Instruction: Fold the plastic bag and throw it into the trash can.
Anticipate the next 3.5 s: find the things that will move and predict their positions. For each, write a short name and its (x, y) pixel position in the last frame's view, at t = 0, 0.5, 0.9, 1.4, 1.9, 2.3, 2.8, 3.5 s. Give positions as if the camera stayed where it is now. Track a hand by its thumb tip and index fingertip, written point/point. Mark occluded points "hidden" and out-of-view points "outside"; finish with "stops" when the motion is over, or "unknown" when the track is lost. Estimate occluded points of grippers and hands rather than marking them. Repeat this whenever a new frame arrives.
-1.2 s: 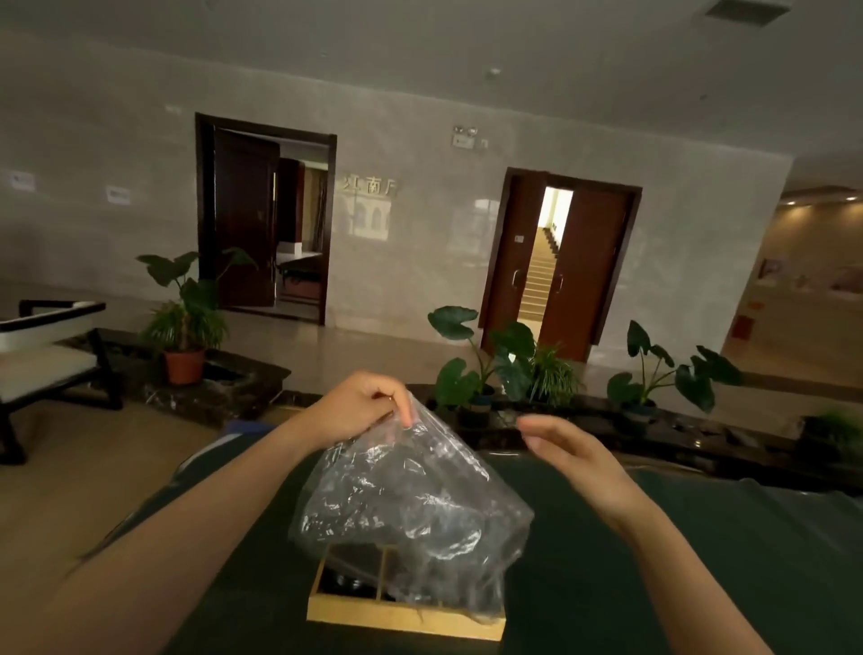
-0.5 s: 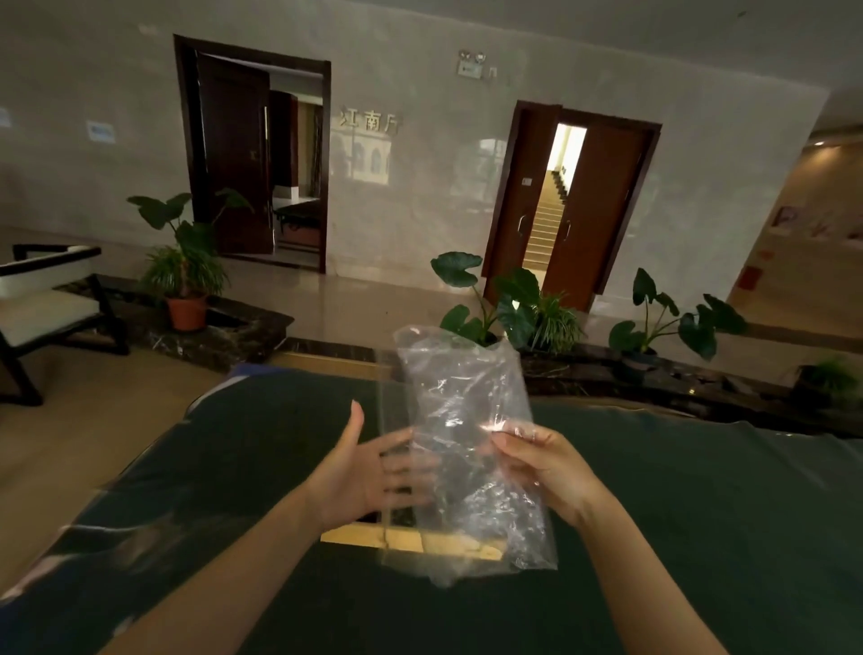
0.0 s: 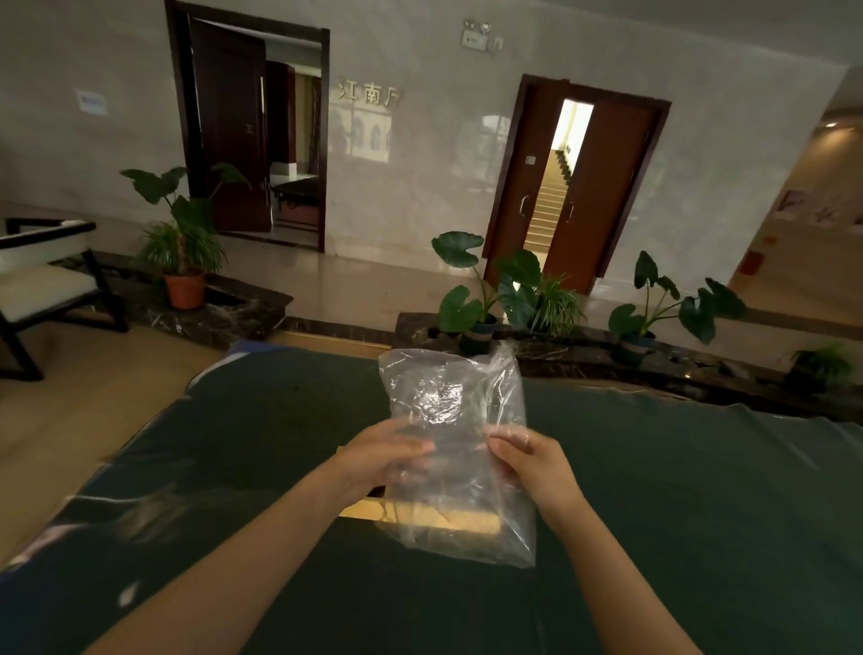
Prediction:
clear plastic bag: (458, 452) (451, 479) (454, 516) (481, 489) (639, 517) outside outside outside
left hand: (436, 453)/(426, 422) (407, 472)/(423, 433) (410, 464)/(420, 471) (442, 451)/(469, 430) (609, 528)/(593, 488) outside outside outside
right hand: (491, 444)/(482, 437) (503, 479)/(496, 448) (509, 479)/(492, 473) (517, 516)/(506, 494) (688, 553)/(690, 546) outside unknown

